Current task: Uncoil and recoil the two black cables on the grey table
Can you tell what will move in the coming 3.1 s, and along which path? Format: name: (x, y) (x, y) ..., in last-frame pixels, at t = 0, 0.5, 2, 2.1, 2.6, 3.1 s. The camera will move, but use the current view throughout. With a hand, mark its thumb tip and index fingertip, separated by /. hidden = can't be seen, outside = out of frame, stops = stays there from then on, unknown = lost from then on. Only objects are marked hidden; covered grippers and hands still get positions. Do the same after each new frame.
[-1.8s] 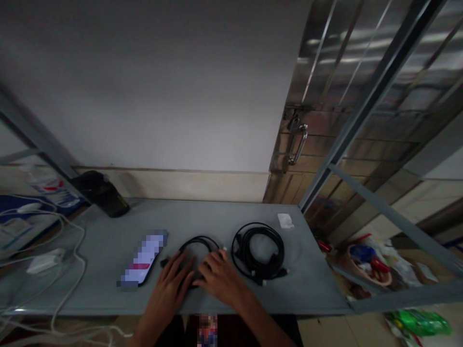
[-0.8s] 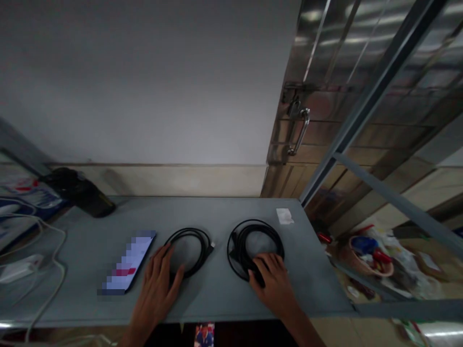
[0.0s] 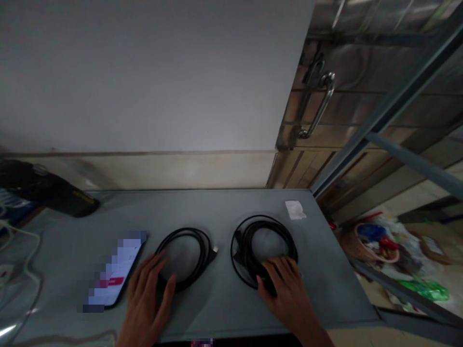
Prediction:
black cable: (264, 253) (267, 253) (272, 253) stops
left hand: (172, 279)/(170, 259) (170, 274)/(165, 265) (236, 287)/(245, 273) (237, 287)/(244, 276) (234, 284)/(237, 276) (233, 286)/(236, 278)
right hand: (262, 276)/(260, 265) (271, 274)/(263, 265) (262, 298)/(265, 277) (275, 296)/(273, 281) (285, 297)/(284, 284) (302, 288)/(301, 283)

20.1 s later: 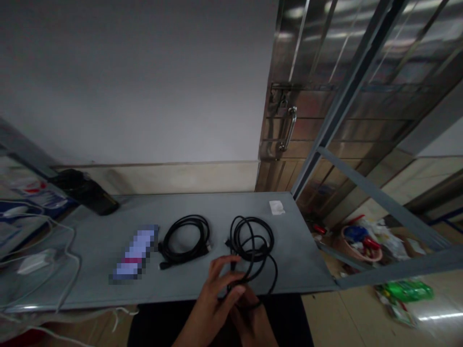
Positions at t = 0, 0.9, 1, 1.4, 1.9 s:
black cable: (252, 265) (257, 270) (257, 270) (253, 281) (247, 286)
left hand: (239, 289)/(245, 275) (237, 287)/(244, 280) (237, 290)/(245, 277) (237, 305)/(241, 282) (221, 300)/(228, 283)
right hand: (229, 305)/(228, 283) (252, 275)/(250, 273) (254, 273)/(251, 271) (246, 269)/(241, 273) (241, 279)/(235, 275)

